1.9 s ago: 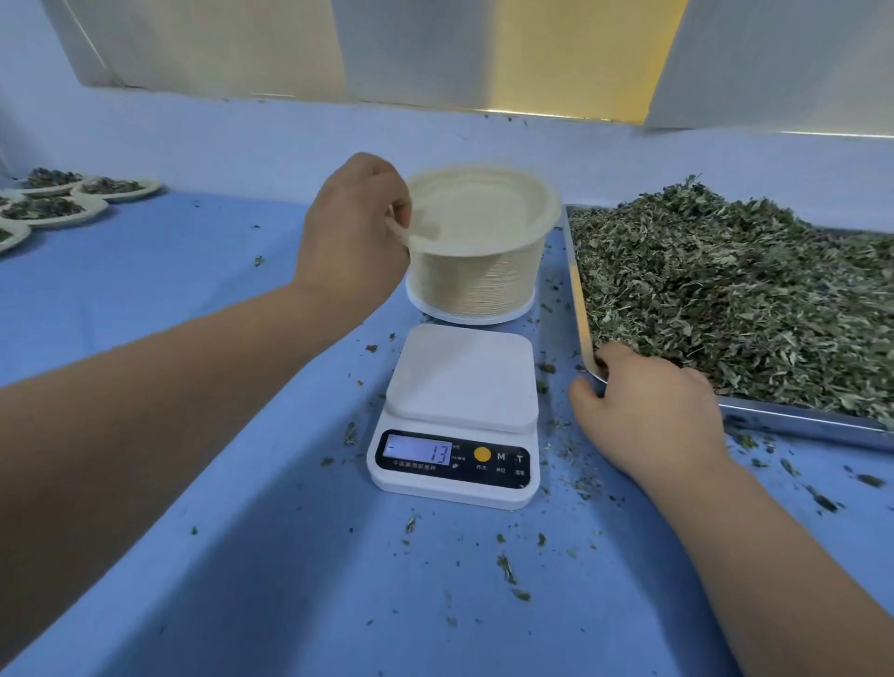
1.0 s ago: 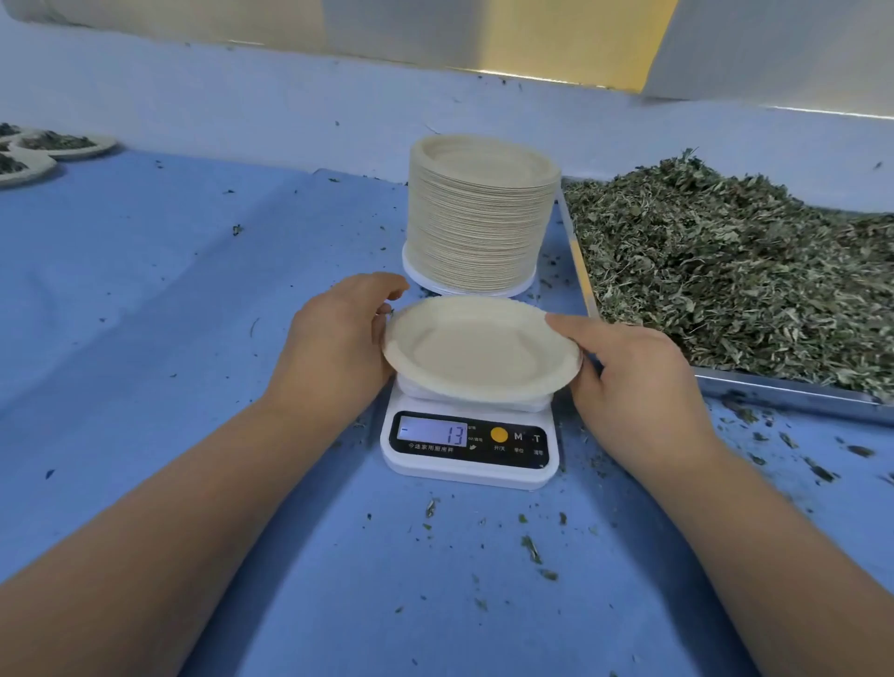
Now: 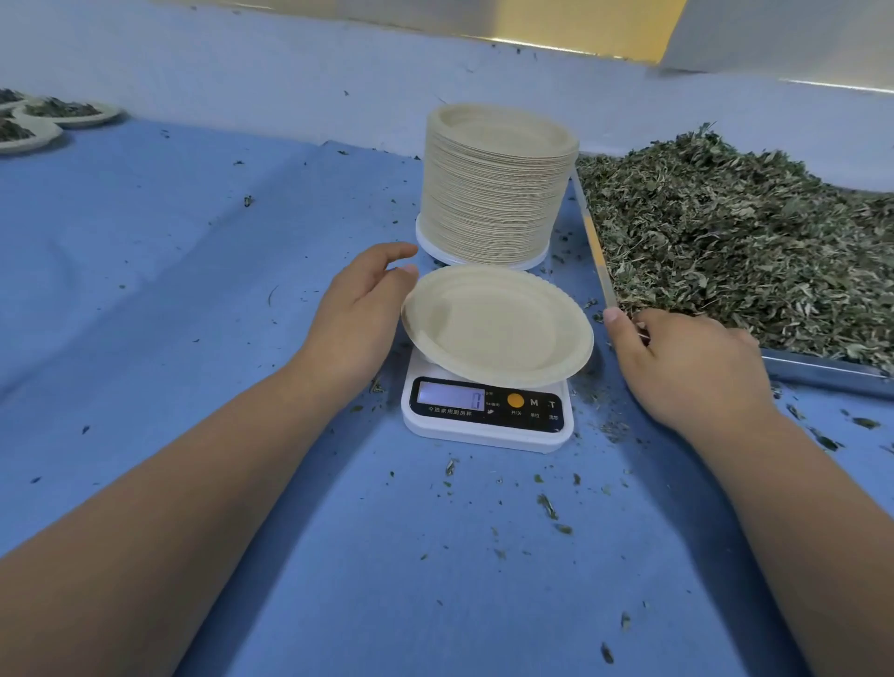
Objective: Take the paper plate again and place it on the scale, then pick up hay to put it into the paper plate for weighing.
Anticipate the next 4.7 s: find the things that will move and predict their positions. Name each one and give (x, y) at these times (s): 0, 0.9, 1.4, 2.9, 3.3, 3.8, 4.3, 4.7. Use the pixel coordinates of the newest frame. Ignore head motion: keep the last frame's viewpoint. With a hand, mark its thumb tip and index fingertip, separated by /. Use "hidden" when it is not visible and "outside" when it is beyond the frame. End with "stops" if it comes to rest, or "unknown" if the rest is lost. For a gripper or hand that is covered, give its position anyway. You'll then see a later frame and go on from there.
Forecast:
left hand: (406, 267)/(422, 246) (426, 301)/(431, 248) (519, 342)/(554, 327) (574, 338)/(576, 361) (397, 240)/(422, 211) (395, 253)/(397, 224) (391, 252)/(403, 235) (386, 256)/(403, 244)
right hand: (616, 313)/(645, 361) (639, 306)/(642, 342) (638, 306)/(639, 336) (633, 306)/(639, 297) (632, 308)/(637, 305) (580, 262)/(619, 250) (588, 243)/(610, 256) (580, 251)/(603, 301)

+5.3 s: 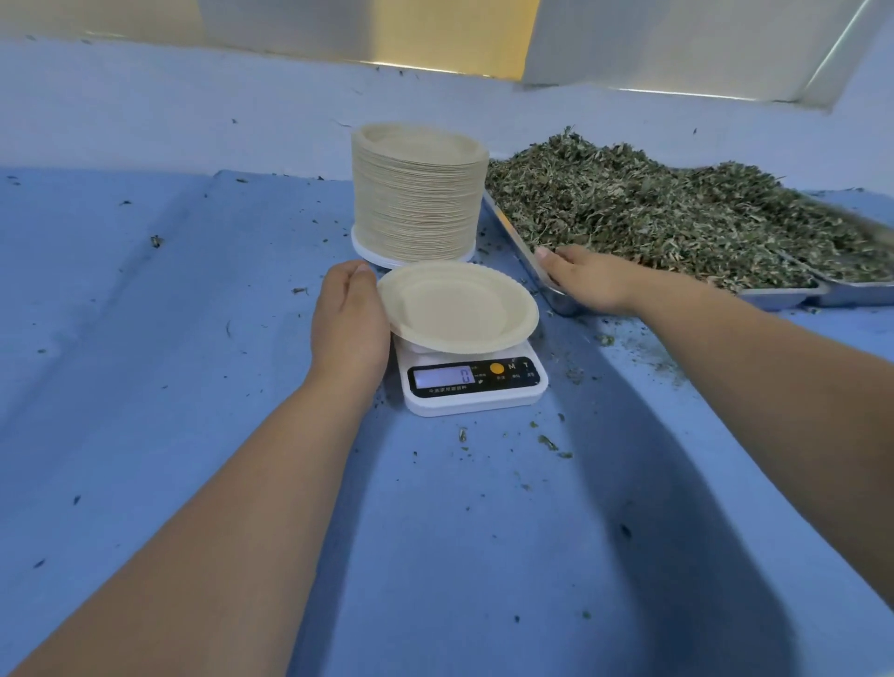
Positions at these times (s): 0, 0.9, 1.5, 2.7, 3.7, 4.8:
handful of dried hay: hidden hidden (564, 271) (456, 308) stops
left hand: (359, 272)/(379, 269) (364, 272)/(384, 271) (364, 273)/(386, 272) (377, 271)/(404, 262) (404, 260)/(431, 256) (403, 238)/(429, 259)
right hand: (534, 250)/(558, 253) (515, 264)/(544, 280) (562, 242)/(584, 272) (460, 266)/(455, 281) (544, 264)/(578, 308) (539, 265)/(566, 302)

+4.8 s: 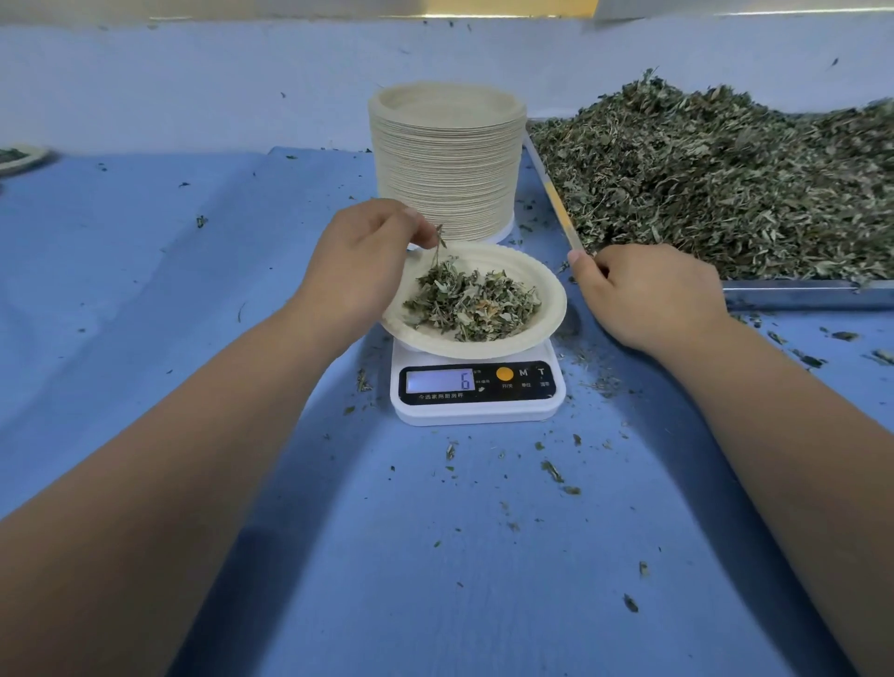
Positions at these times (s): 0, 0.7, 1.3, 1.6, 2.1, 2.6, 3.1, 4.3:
pinch of dried hay: hidden hidden hidden hidden hidden hidden (605, 224) (469, 260)
left hand: (404, 217)/(434, 241) (353, 250)/(388, 249) (332, 244)/(368, 249) (337, 247)/(378, 253) (339, 250)/(379, 254) (341, 251)/(380, 256) (339, 250)/(381, 257) (342, 256)/(386, 267)
right hand: (577, 247)/(612, 291) (589, 239)/(627, 289) (596, 247)/(579, 262) (599, 222)/(576, 233) (602, 248)/(595, 258) (597, 250)/(577, 242) (612, 222)/(599, 215) (492, 221)/(476, 219)

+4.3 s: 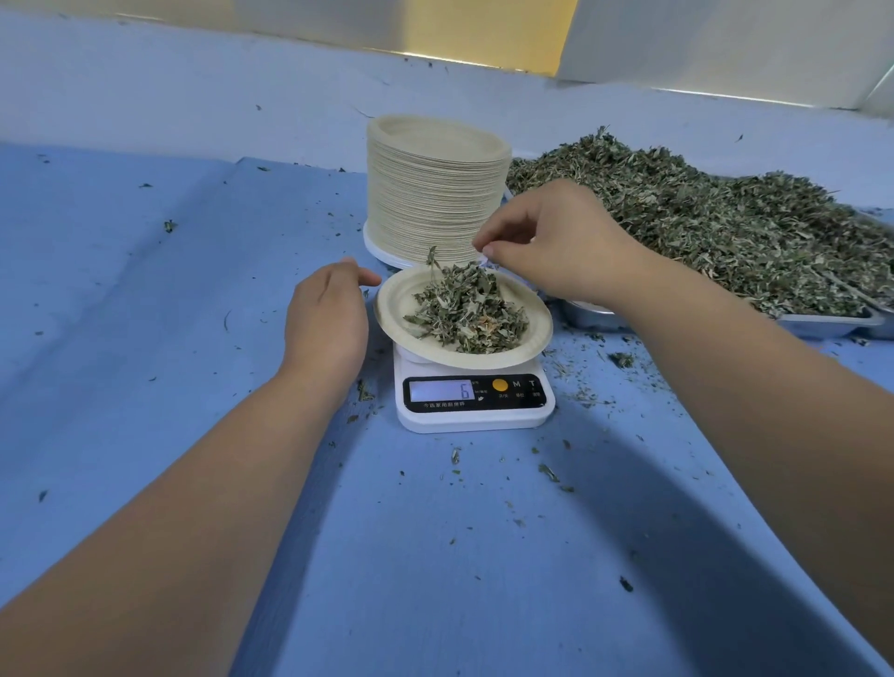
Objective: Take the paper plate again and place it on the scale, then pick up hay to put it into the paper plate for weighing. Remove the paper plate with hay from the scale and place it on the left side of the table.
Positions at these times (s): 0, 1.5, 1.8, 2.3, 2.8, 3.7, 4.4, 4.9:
beige paper plate: (464, 315) (463, 314) (441, 305) (9, 348) outside hidden hidden hidden
handful of dried hay: (468, 317) (466, 317) (440, 307) (11, 347) outside hidden hidden hidden
left hand: (347, 270)/(386, 283) (367, 267)/(391, 269) (350, 272)/(374, 277) outside unknown
right hand: (490, 247)/(475, 244) (548, 269)/(537, 273) (510, 272)/(498, 286) outside/(31, 381) outside unknown

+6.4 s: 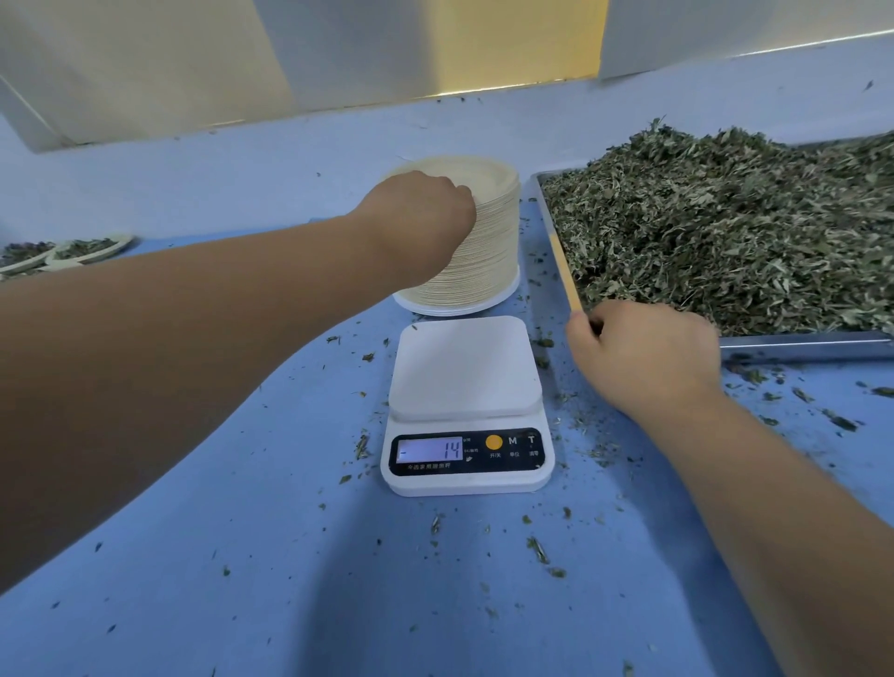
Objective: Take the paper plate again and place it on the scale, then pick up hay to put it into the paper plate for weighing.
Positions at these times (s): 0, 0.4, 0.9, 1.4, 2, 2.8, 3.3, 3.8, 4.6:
beige paper plate: (464, 179) (464, 179) (466, 174) (467, 177) (467, 319) (458, 357) stops
left hand: (418, 216)/(435, 209) (419, 215)/(433, 217) (425, 201)/(463, 170) (394, 202)/(420, 193) (380, 334)/(387, 313) (347, 378)/(373, 335) (346, 305)/(361, 300) (359, 299)/(391, 313) (359, 303)/(397, 303)
right hand: (581, 304)/(607, 350) (581, 305)/(607, 350) (583, 306)/(605, 349) (583, 306)/(604, 351) (529, 330)/(526, 263) (572, 353)/(531, 308) (583, 340)/(542, 298) (582, 331)/(552, 296) (585, 307)/(575, 294)

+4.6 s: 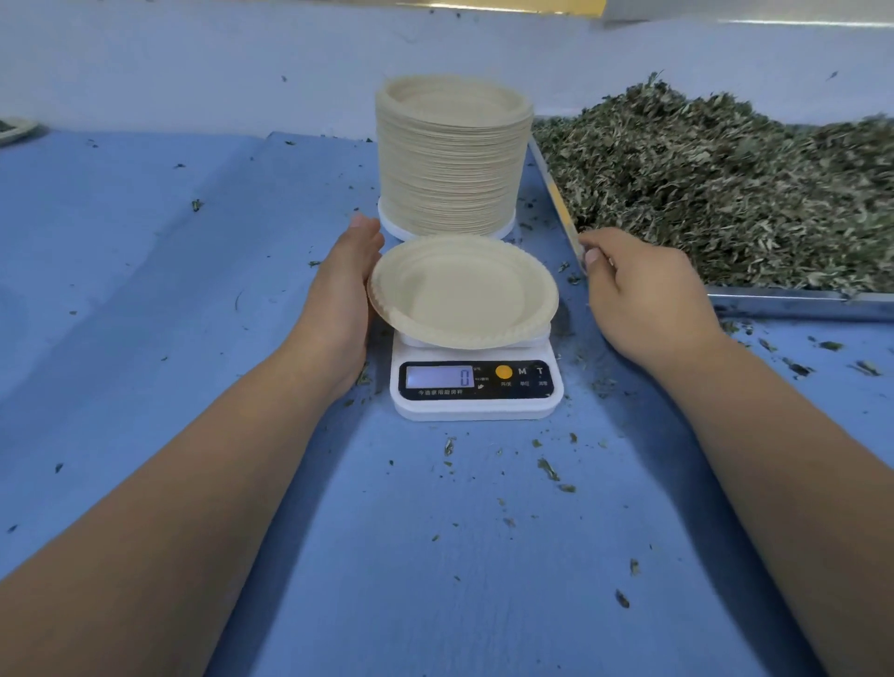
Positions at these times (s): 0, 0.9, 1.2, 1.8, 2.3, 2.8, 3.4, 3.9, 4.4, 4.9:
handful of dried hay: hidden hidden hidden hidden hidden (636, 208) (646, 193) (601, 98) (457, 287) (464, 286)
left hand: (365, 219)/(408, 224) (345, 219)/(378, 226) (347, 219)/(380, 227) (347, 222)/(381, 226) (352, 222)/(387, 228) (349, 220)/(387, 230) (350, 221)/(389, 229) (352, 222)/(389, 230) (356, 224)/(389, 232) (360, 223)/(386, 228)
right hand: (595, 248)/(582, 235) (572, 230)/(563, 210) (585, 231)/(572, 235) (601, 222)/(600, 236) (568, 225)/(586, 254) (606, 189)/(619, 215) (623, 164)/(633, 193) (576, 44)/(576, 101) (395, 236)/(420, 256) (525, 178)/(522, 206)

